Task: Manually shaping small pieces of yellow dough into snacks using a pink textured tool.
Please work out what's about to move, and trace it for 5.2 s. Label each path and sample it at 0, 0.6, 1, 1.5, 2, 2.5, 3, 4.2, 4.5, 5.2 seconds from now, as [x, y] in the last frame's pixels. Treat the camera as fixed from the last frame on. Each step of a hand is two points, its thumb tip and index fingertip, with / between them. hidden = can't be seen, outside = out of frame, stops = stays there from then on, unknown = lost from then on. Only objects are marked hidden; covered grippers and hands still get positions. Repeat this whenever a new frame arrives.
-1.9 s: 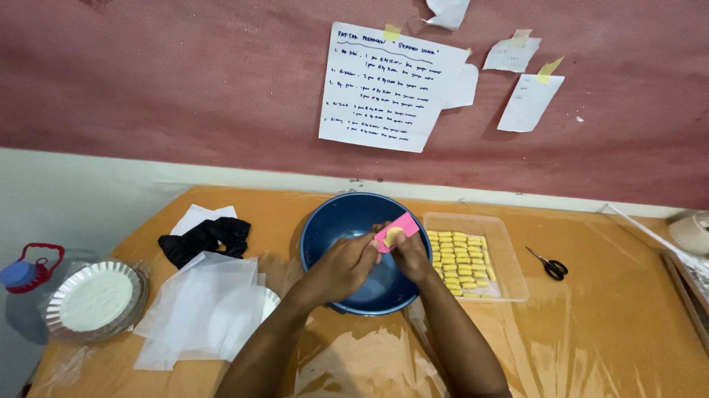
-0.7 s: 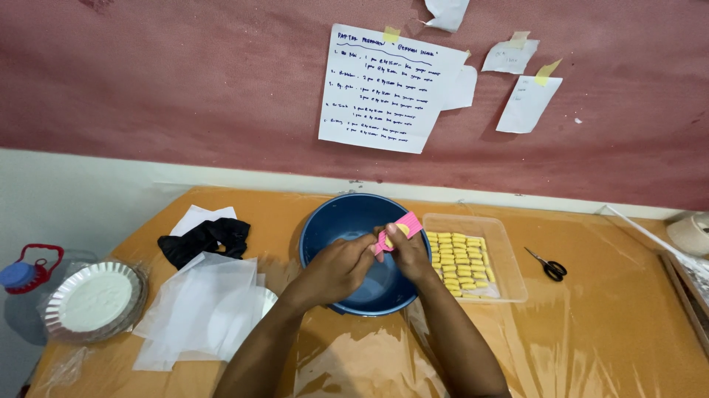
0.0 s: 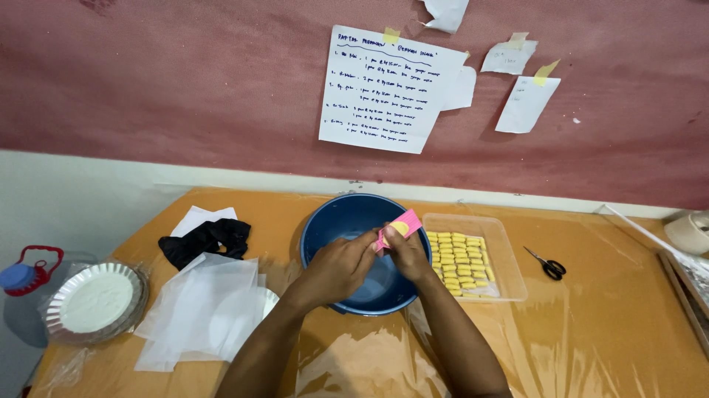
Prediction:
left hand: [374, 245]/[383, 238] [373, 246]/[380, 246] [373, 246]/[374, 257] [371, 245]/[373, 259] [371, 247]/[374, 259] [370, 247]/[375, 259] [374, 247]/[377, 255] stops
right hand: [384, 226]/[378, 242] [387, 227]/[382, 248] [379, 232]/[383, 256] [385, 237]/[382, 252] [387, 240]/[381, 248] [388, 236]/[381, 247] [394, 226]/[387, 238] [391, 226]/[386, 244] [400, 222]/[386, 236] [401, 221]/[395, 235]

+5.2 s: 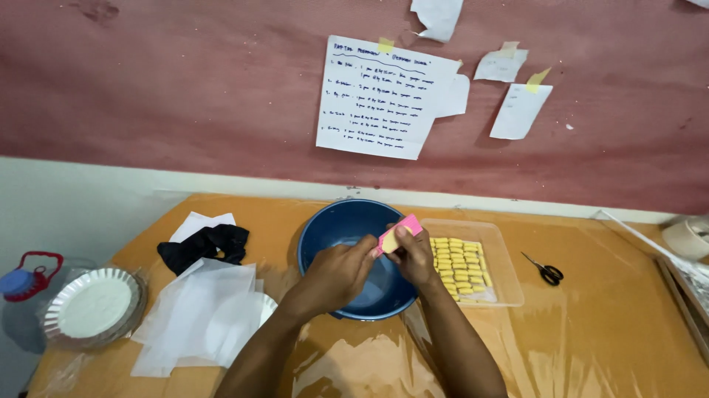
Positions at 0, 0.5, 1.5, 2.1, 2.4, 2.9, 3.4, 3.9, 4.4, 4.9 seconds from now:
pink textured shaping tool: [393, 238] [392, 238] [392, 237] [386, 209] [398, 217] [405, 223] [405, 225] [405, 227] [395, 217] [381, 224]
small piece of yellow dough: [393, 239] [392, 239] [392, 237] [388, 205] [401, 214] [409, 220] [409, 220] [410, 223] [398, 213] [385, 218]
left hand: [372, 254]/[375, 254] [373, 252]/[375, 254] [366, 253]/[375, 253] [368, 220]/[378, 228] [382, 229]/[385, 224] [388, 239]/[391, 232] [390, 242]/[391, 234] [393, 247]/[392, 237] [386, 238]/[383, 226] [379, 230]/[374, 221]
right hand: [399, 226]/[392, 239] [404, 225]/[397, 239] [410, 221]/[393, 233] [397, 226]/[387, 234] [391, 230]/[384, 236] [401, 235]/[384, 237] [399, 232]/[387, 247] [397, 232]/[386, 246] [402, 224]/[391, 238] [385, 230]/[378, 248]

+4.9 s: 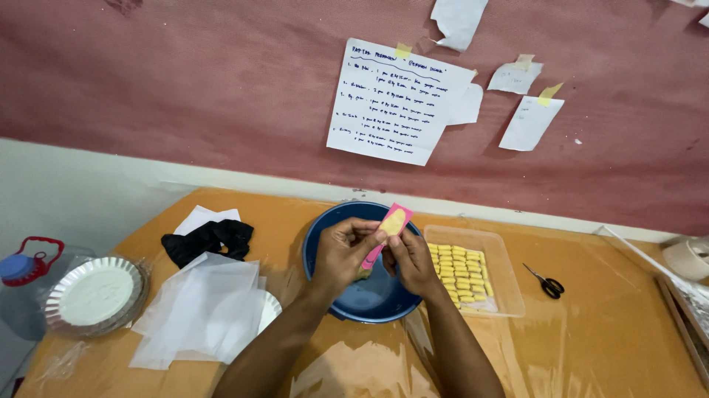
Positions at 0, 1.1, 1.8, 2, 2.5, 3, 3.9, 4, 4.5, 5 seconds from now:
pink textured shaping tool: [388, 229] [371, 246] [369, 249] [364, 244] [363, 245] [365, 248] [377, 238] [378, 239] [372, 241] [373, 228]
small piece of yellow dough: [392, 223] [370, 239] [368, 245] [363, 242] [363, 244] [364, 245] [375, 235] [377, 237] [370, 238] [372, 224]
left hand: [386, 234]/[381, 225] [378, 248]/[373, 218] [378, 249]/[370, 229] [371, 243]/[362, 227] [371, 240]/[365, 223] [371, 237]/[369, 223] [373, 228]/[372, 212] [372, 230]/[375, 217] [364, 223]/[365, 212] [373, 226]/[372, 205]
right hand: [393, 235]/[384, 252] [368, 259]/[380, 277] [368, 263]/[377, 278] [365, 272]/[376, 265] [360, 271]/[372, 285] [364, 272]/[374, 286] [374, 266]/[385, 284] [374, 270]/[386, 289] [373, 266]/[384, 284] [371, 256]/[382, 277]

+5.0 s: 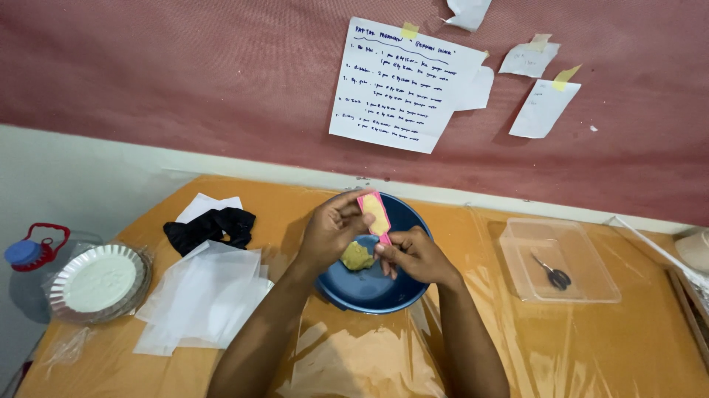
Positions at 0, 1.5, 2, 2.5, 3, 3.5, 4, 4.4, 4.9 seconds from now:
left hand: [377, 216]/[376, 195] [373, 222]/[366, 235] [381, 228]/[374, 240] [389, 231]/[378, 245] [397, 236]/[383, 247] [391, 249]/[383, 206] [389, 245]/[383, 210] [384, 238]/[376, 231] [382, 233]/[377, 220]
right hand: [373, 247]/[385, 269] [376, 251]/[383, 273] [377, 255]/[389, 276] [380, 258]/[397, 281] [381, 256]/[402, 278] [383, 247]/[399, 270] [381, 261]/[396, 273] [377, 257]/[392, 273] [373, 257]/[389, 273]

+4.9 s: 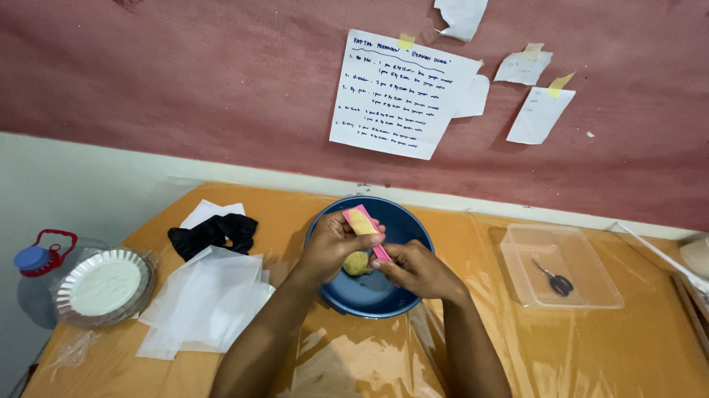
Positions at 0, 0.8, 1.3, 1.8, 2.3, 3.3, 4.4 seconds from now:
pink textured shaping tool: [367, 230] [365, 232] [366, 233] [366, 232] [366, 232] [373, 206] [393, 220]
small piece of yellow dough: [363, 226] [363, 228] [364, 230] [364, 230] [363, 229] [374, 200] [400, 217]
left hand: [382, 238]/[377, 225] [381, 237]/[374, 220] [378, 231]/[371, 216] [372, 225]/[365, 210] [369, 222]/[363, 207] [375, 220]/[381, 212] [373, 246]/[381, 239]
right hand: [373, 262]/[388, 278] [372, 262]/[388, 279] [371, 262]/[389, 279] [373, 262]/[387, 279] [372, 261]/[386, 277] [372, 258]/[366, 243] [379, 230]/[418, 188]

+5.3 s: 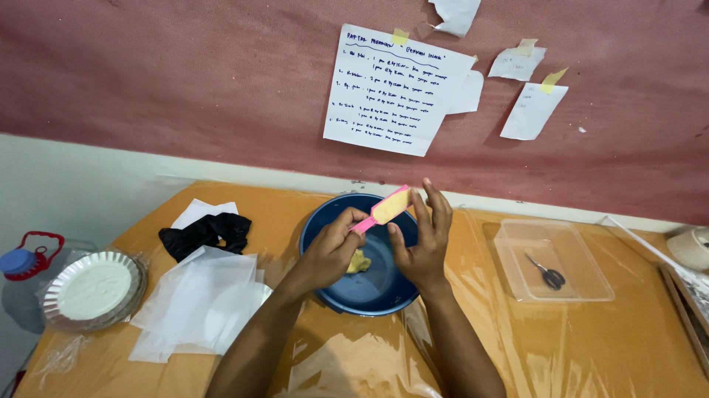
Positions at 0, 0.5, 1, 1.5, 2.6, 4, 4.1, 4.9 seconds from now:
pink textured shaping tool: [384, 211] [393, 222] stops
small piece of yellow dough: [390, 208] [400, 220] [398, 222] [397, 222] [395, 222] [389, 224] stops
right hand: [389, 222]/[412, 190] [439, 205]/[402, 199] [427, 207]/[401, 203] [415, 210]/[396, 202] [418, 209]/[389, 199] [407, 213]/[378, 204] [403, 214]/[376, 204] [399, 215]/[372, 207]

